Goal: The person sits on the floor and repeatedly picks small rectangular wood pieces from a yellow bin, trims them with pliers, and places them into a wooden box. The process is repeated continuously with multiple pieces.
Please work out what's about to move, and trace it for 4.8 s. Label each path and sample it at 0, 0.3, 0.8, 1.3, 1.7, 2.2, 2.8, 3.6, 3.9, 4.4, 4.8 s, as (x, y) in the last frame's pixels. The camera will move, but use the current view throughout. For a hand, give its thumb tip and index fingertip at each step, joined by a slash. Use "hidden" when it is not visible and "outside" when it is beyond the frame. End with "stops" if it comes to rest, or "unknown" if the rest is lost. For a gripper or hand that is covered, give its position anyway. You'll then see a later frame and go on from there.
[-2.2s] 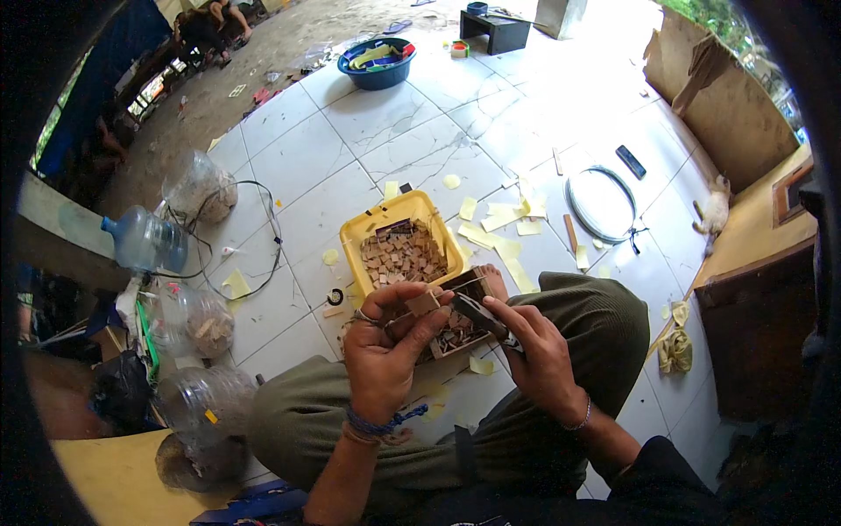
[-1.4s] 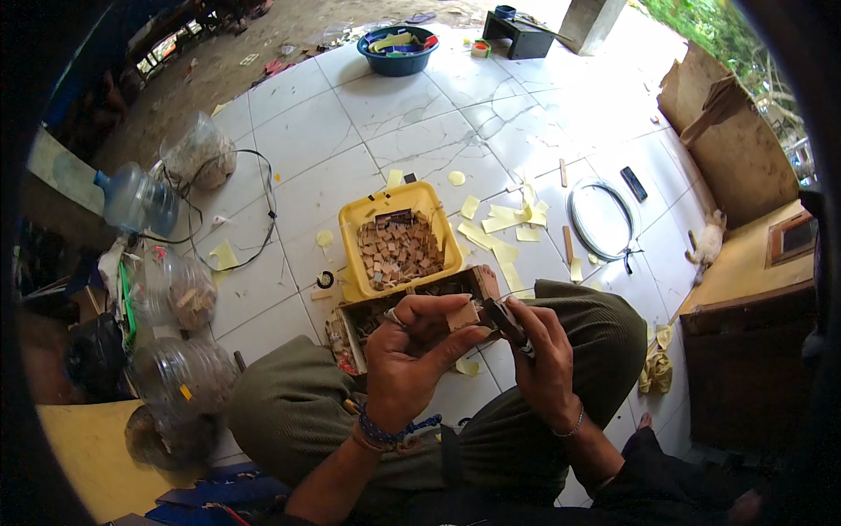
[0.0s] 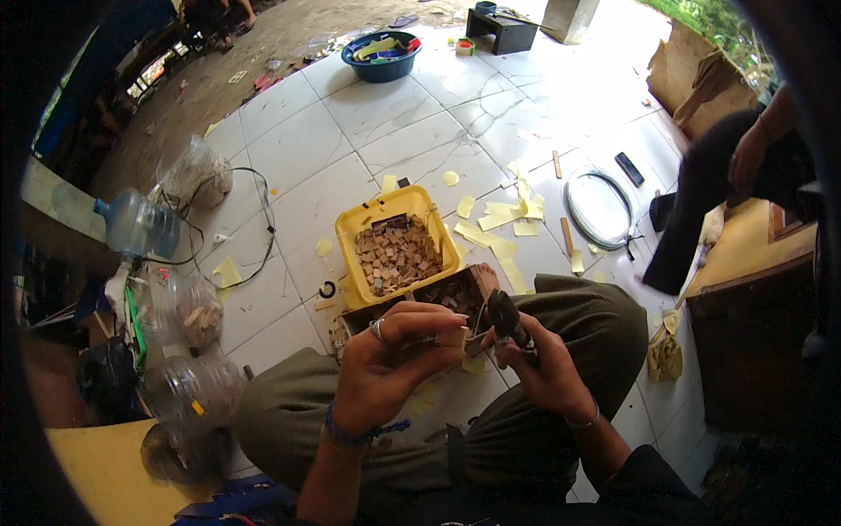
pliers with chipped white handles: (514, 331) (509, 323) (507, 334) (504, 331) (497, 329) (497, 328) (495, 330) (488, 324) stops
small wood piece with wire: (451, 337) (435, 325) (438, 332) (433, 331) (435, 332) (438, 333) (442, 335) (431, 318) (429, 313) (411, 308) (409, 312)
left hand: (455, 359)/(455, 323) (446, 341)/(443, 304) (443, 352)/(424, 300) (444, 339)/(435, 305) (443, 342)/(446, 318) (439, 344)/(448, 326) (444, 342)/(446, 309) (441, 316)/(432, 303) (435, 310)/(433, 292) (432, 311)/(427, 295) (431, 313)/(419, 289)
right hand: (499, 346)/(493, 315) (501, 343)/(497, 293) (496, 351)/(489, 301) (499, 349)/(490, 298) (498, 348)/(488, 299) (492, 350)/(486, 302) (490, 350)/(485, 305) (501, 343)/(490, 302) stops

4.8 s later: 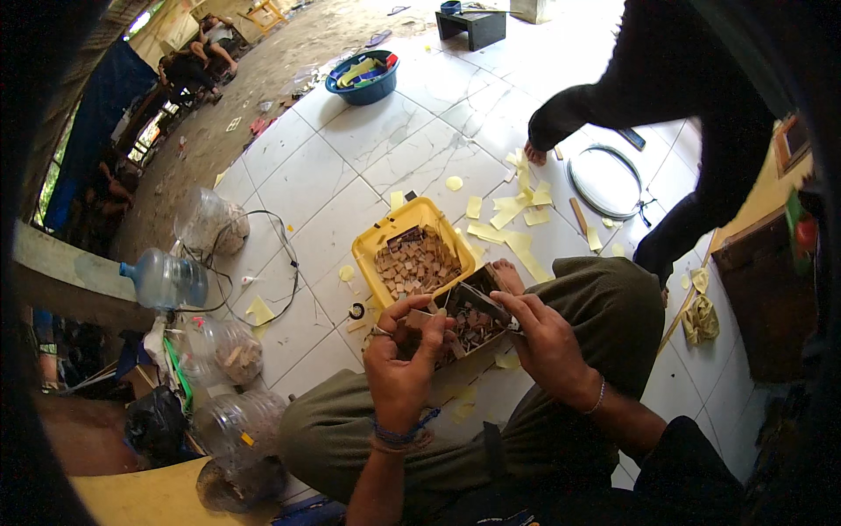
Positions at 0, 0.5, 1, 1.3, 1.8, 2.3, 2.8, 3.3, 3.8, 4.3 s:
pliers with chipped white handles: (498, 314) (499, 312) (496, 317) (494, 317) (499, 323) (501, 357) (510, 308) (501, 320) (527, 296) (601, 273)
small wood piece with wire: (419, 320) (426, 322) (416, 322) (418, 323) (414, 319) (398, 341) (394, 332) (443, 321) (437, 322) hidden
left hand: (439, 318)/(426, 297) (445, 323)/(431, 301) (439, 319)/(424, 299) (442, 317)/(428, 302) (443, 315)/(421, 309) (436, 342)/(419, 333) (417, 327)/(416, 318) (456, 316)/(470, 303) (445, 317)/(450, 305) (474, 324)/(467, 304)
right hand: (515, 334)/(497, 293) (513, 333)/(499, 295) (510, 338)/(496, 303) (512, 341)/(496, 303) (506, 348)/(493, 307) (503, 380)/(492, 363) (502, 335)/(499, 303) (480, 355)/(488, 310) (511, 316)/(520, 289) (583, 275)/(585, 253)

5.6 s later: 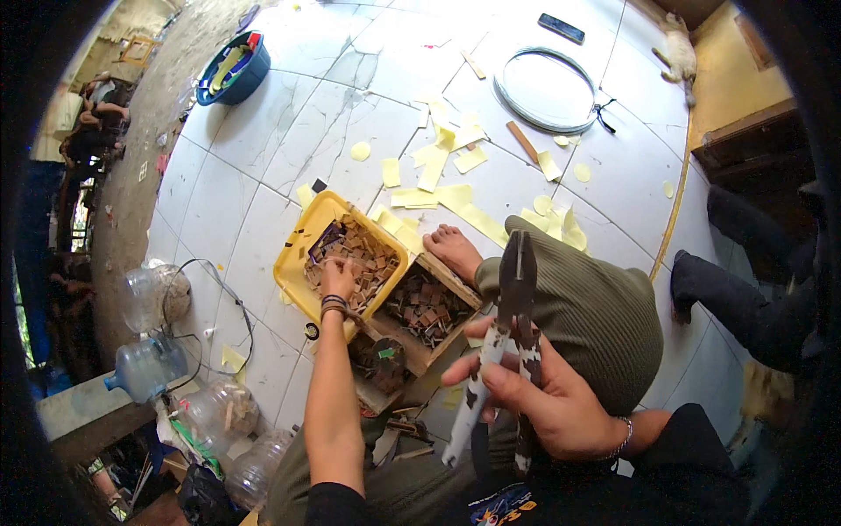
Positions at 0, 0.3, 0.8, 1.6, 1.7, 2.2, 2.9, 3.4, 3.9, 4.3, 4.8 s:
pliers with chipped white handles: (507, 345) (485, 352) (445, 381) (454, 387) (455, 385) (458, 384) (469, 413) (450, 385) (447, 384) (444, 383) (444, 373)
small wood piece with wire: hidden (278, 264) (333, 419) (368, 454) (367, 459) (369, 457) (377, 456) (361, 453) (354, 450) (353, 450) (350, 427)
left hand: (359, 260)/(352, 261) (268, 242)/(264, 223) (352, 424)/(314, 388) (389, 465)/(363, 433) (389, 471)/(364, 440) (389, 468)/(360, 435) (387, 472)/(378, 438) (375, 464)/(364, 439) (375, 461)/(361, 440) (372, 459)/(362, 437) (381, 434)/(345, 390)
right hand: (491, 370)/(472, 327) (471, 373)/(450, 327) (450, 396)/(418, 365) (478, 380)/(411, 372) (477, 380)/(413, 372) (471, 379)/(416, 370) (468, 441)/(442, 409) (450, 408)/(428, 374) (450, 407)/(426, 374) (452, 403)/(428, 373) (456, 386)/(429, 364)

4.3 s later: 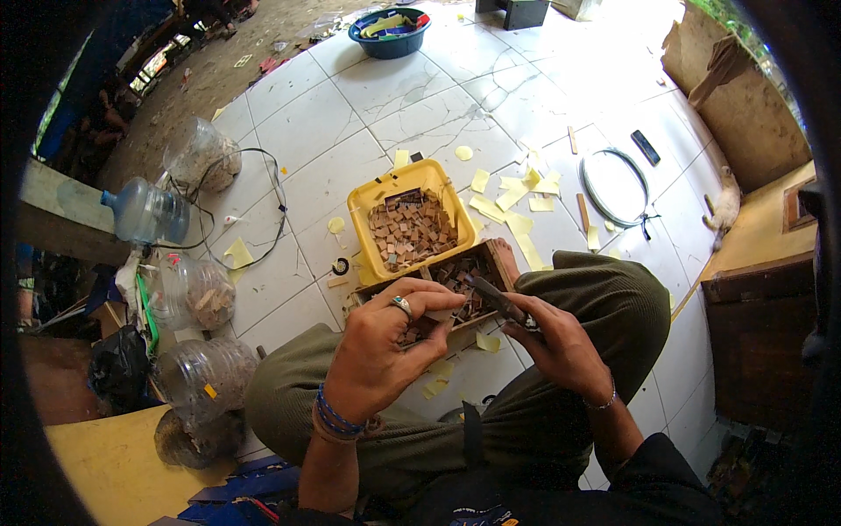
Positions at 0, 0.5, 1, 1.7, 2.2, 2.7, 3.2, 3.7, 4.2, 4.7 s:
pliers with chipped white handles: (511, 309) (511, 304) (511, 322) (508, 318) (510, 355) (518, 308) (562, 310) (568, 306) (568, 303) (562, 303)
small wood piece with wire: (438, 316) (440, 297) (436, 302) (440, 305) (432, 301) (413, 317) hidden hidden hidden hidden
left hand: (448, 333)/(460, 300) (472, 309)/(456, 263) (470, 305)/(465, 302) (469, 303)/(465, 298) (467, 314)/(462, 302) (440, 308)/(438, 297) (440, 304)/(455, 290) (413, 248)/(406, 245) (428, 254)/(410, 244) (422, 242)/(413, 233)
right hand: (507, 331)/(503, 296) (510, 324)/(508, 288) (506, 343)/(504, 307) (505, 332)/(506, 303) (497, 368)/(487, 350) (510, 314)/(494, 305) (574, 274)/(546, 274) (575, 281)/(542, 284) (572, 284)/(543, 286) (565, 279)/(537, 281)

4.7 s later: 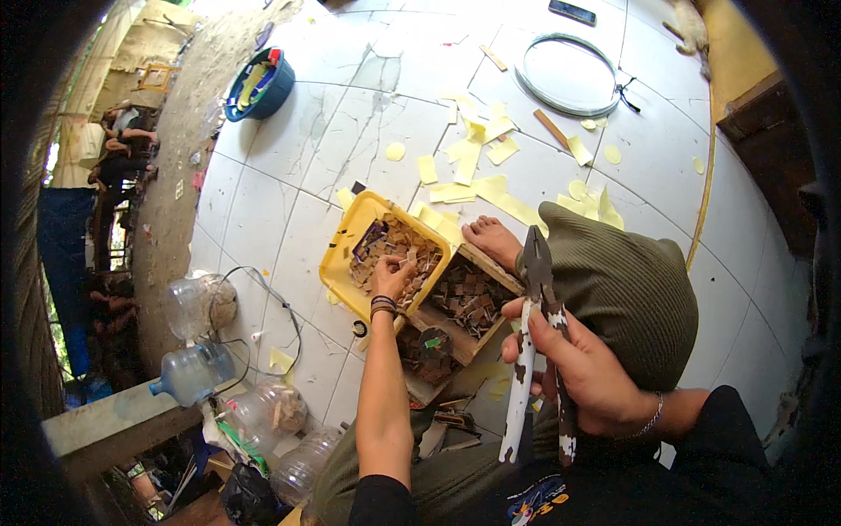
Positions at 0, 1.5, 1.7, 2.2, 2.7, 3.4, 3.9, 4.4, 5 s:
pliers with chipped white handles: (541, 335) (497, 357) (503, 358) (514, 360) (521, 379) (507, 349) (505, 341) (505, 339) (505, 363)
small wood piece with wire: hidden (409, 430) (412, 436) (425, 422) (418, 444) (405, 420) (402, 424) (396, 420) (396, 411)
left hand: (412, 265)/(401, 259) (429, 443)/(402, 409) (435, 448)/(409, 418) (444, 440)/(414, 402) (428, 461)/(412, 424) (424, 427)/(407, 403) (421, 427)/(400, 409) (422, 424)/(396, 402) (429, 412)/(423, 398)
right hand: (531, 310)/(505, 316) (513, 360)/(462, 345) (508, 356)/(467, 343) (510, 359)/(475, 346) (513, 403)/(493, 382) (505, 360)/(473, 335) (507, 350)/(480, 327) (508, 347)/(487, 327) (499, 389)/(489, 365)

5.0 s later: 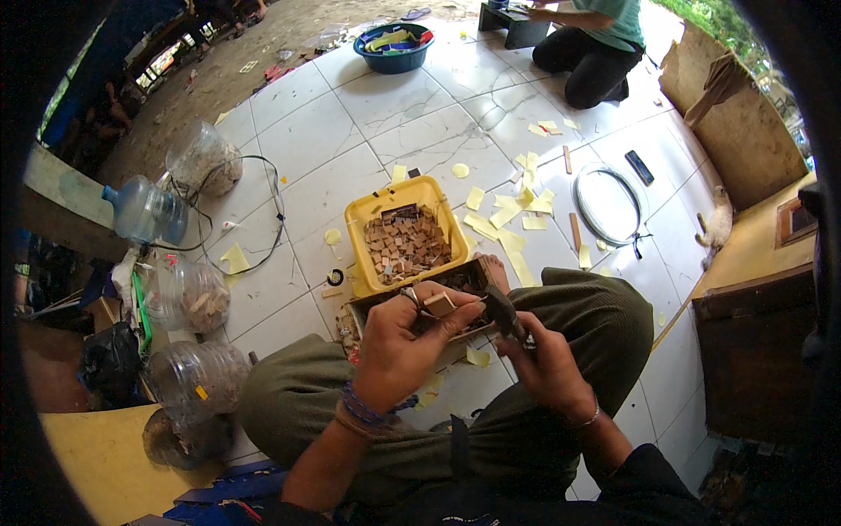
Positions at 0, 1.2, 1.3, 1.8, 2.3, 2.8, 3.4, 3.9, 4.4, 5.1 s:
pliers with chipped white handles: (514, 327) (550, 321) (552, 326) (559, 317) (544, 316) (514, 312) (508, 274) (513, 281) stops
small wood piece with wire: hidden hidden hidden hidden hidden (405, 199) (436, 287) (447, 292) stops
left hand: (474, 314)/(470, 304) (457, 303)/(449, 288) (449, 286)/(439, 271) (404, 253)/(389, 252) (406, 242)/(398, 239) (399, 189)/(395, 164) (448, 307)/(442, 265) (459, 311)/(453, 271) stops
right hand: (498, 348)/(499, 325) (559, 296)/(533, 292) (560, 299)/(533, 294) (547, 306)/(543, 296) (534, 310)/(527, 292) (507, 330)/(501, 288) (519, 292)/(498, 245) (520, 302)/(500, 247) (521, 299)/(502, 248) (514, 302)/(508, 256)

